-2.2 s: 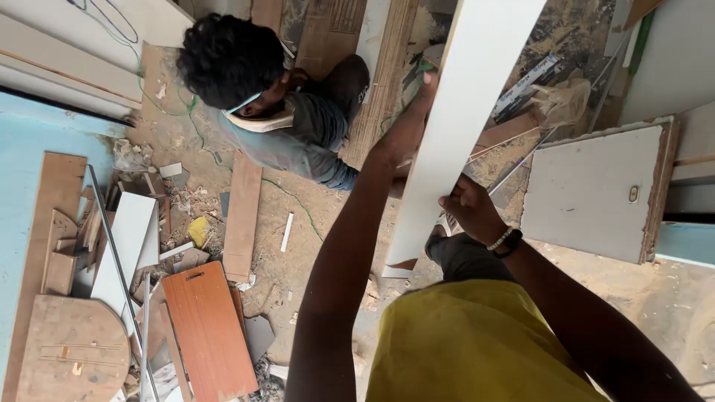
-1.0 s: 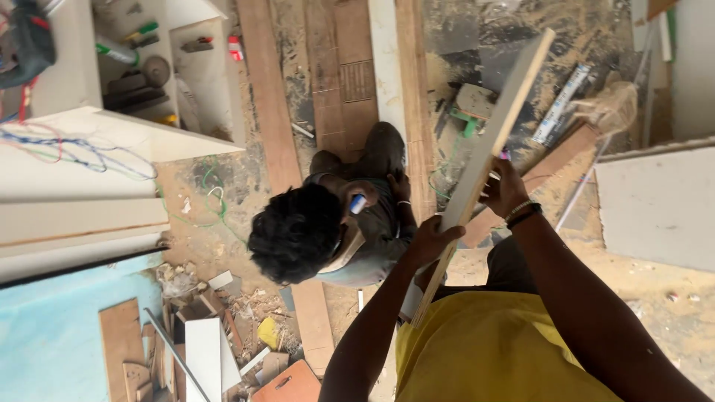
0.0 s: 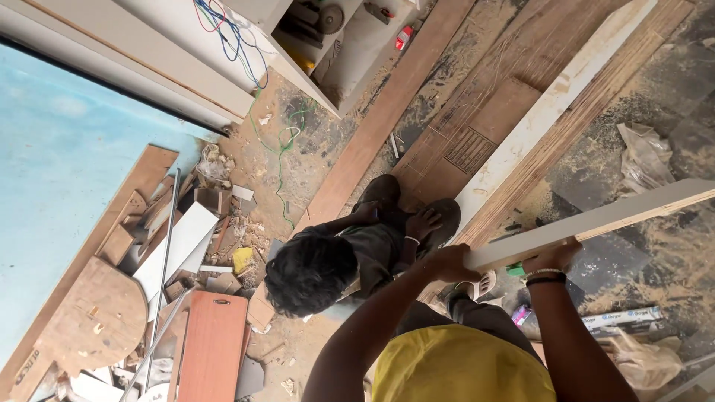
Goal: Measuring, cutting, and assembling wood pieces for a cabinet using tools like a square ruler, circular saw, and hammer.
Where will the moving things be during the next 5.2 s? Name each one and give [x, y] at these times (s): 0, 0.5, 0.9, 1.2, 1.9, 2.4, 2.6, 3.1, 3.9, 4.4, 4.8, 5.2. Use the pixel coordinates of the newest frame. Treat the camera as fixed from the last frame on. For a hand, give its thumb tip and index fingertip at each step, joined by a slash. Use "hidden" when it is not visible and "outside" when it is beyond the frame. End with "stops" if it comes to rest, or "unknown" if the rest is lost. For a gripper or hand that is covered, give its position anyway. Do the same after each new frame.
white laminated plywood strip: [592, 226] [604, 196] [605, 207] [590, 226] [575, 261] [597, 258] [584, 259] [567, 252] [570, 249] [521, 234] [478, 173] [419, 105]
left hand: [478, 281]/[467, 255] [502, 258]/[474, 244] [498, 265]/[474, 252] [493, 274]/[471, 261] [484, 299]/[467, 264] [497, 289]/[485, 256] [493, 292]/[479, 257] [486, 289]/[469, 256] [490, 273]/[481, 247] [452, 240]/[454, 217] [402, 168]/[407, 142] [340, 132]/[343, 110]
right hand: [576, 237]/[554, 227] [580, 211]/[560, 203] [573, 220]/[555, 212] [570, 238]/[552, 227] [558, 269]/[546, 256] [570, 271]/[560, 266] [563, 274]/[550, 268] [558, 264]/[547, 259] [558, 262]/[553, 258] [509, 247]/[505, 247] [481, 193]/[474, 192] [431, 130]/[422, 136]

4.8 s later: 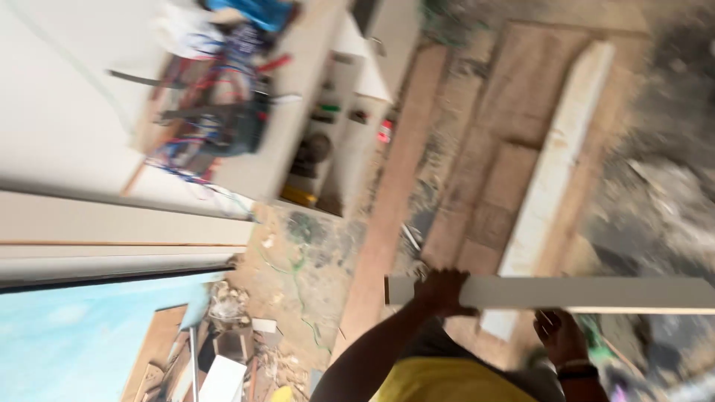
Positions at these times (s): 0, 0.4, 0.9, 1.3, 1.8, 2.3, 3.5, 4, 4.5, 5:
white laminated plywood strip: [553, 294] [461, 237] [434, 210] [464, 155] [470, 179] [520, 257] [555, 244] [551, 242] stops
dark metal try square: [203, 113] [203, 113] [203, 113] [220, 117] hidden hidden [559, 234] stops
left hand: [471, 317]/[460, 277] [388, 294]/[379, 260] [374, 272]/[365, 247] [262, 144]/[249, 146] unknown
right hand: [555, 304]/[547, 305] [477, 252]/[467, 258] [443, 213]/[448, 230] [465, 165]/[466, 181] [439, 179]/[431, 195] [501, 251]/[491, 266] [558, 248]/[548, 263] [544, 254]/[540, 260] stops

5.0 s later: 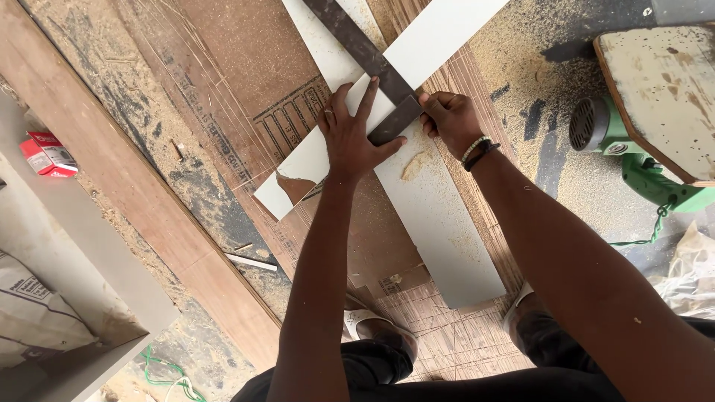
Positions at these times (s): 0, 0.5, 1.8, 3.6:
white laminated plywood strip: [397, 67] [399, 65] [422, 56] [421, 40]
dark metal try square: [371, 58] [374, 58] [380, 60] [366, 39]
right hand: [422, 96]/[422, 114] [425, 93]/[424, 111] [419, 48]/[411, 45] unknown

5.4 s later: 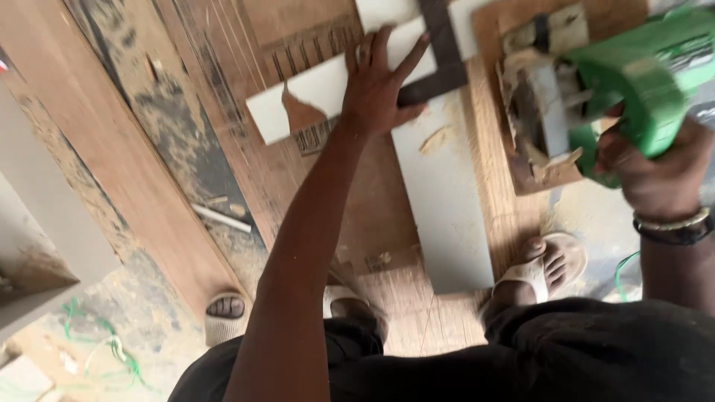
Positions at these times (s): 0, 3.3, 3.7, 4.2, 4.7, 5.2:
white laminated plywood strip: [460, 31] hidden [410, 63] [481, 16] outside [591, 2]
dark metal try square: [442, 39] hidden [446, 67] [420, 3] [378, 1] [378, 1]
green circular saw with wooden base: [598, 95] hidden [520, 70] [659, 19] outside [680, 164]

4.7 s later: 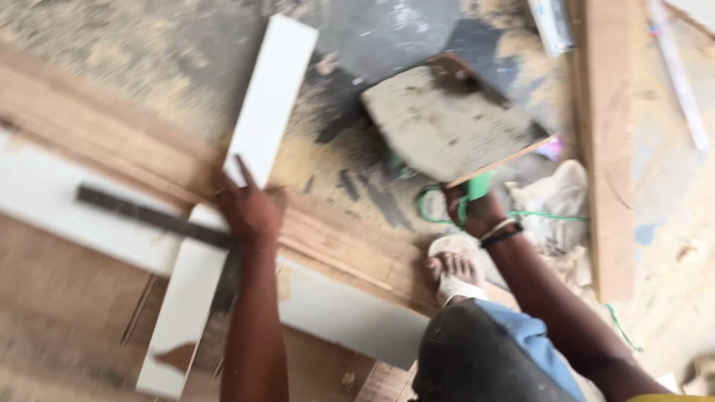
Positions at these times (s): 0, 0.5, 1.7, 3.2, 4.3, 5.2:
white laminated plywood strip: [268, 103] [253, 177] hidden hidden hidden hidden
green circular saw with wooden base: [456, 128] [423, 157] [423, 157] hidden hidden hidden
left hand: [287, 189]/[240, 156] [253, 220]/[249, 198] unknown
right hand: [477, 169]/[464, 175] [545, 200]/[535, 200] unknown

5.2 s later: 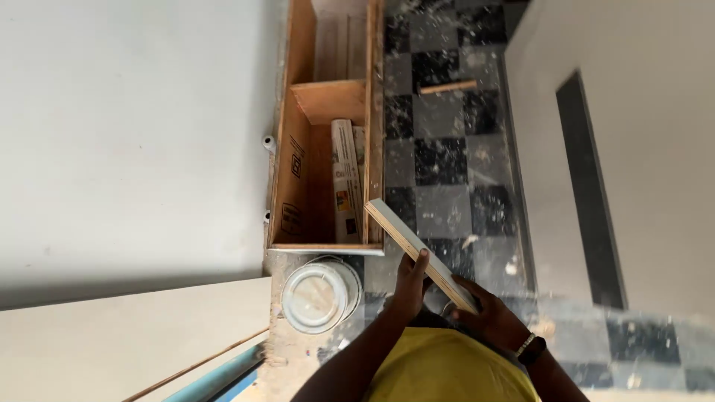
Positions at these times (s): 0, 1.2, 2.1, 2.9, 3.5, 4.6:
white laminated plywood strip: [422, 257] [313, 77] [315, 86] [315, 77] stops
left hand: [427, 248]/[428, 251] [309, 73]/[314, 79] [321, 78]/[320, 92] [322, 74]/[320, 85] stops
right hand: [452, 310]/[458, 273] [360, 9]/[363, 18] [329, 78]/[328, 79] [312, 69]/[310, 76] [311, 72]/[309, 77] [301, 73]/[299, 79]

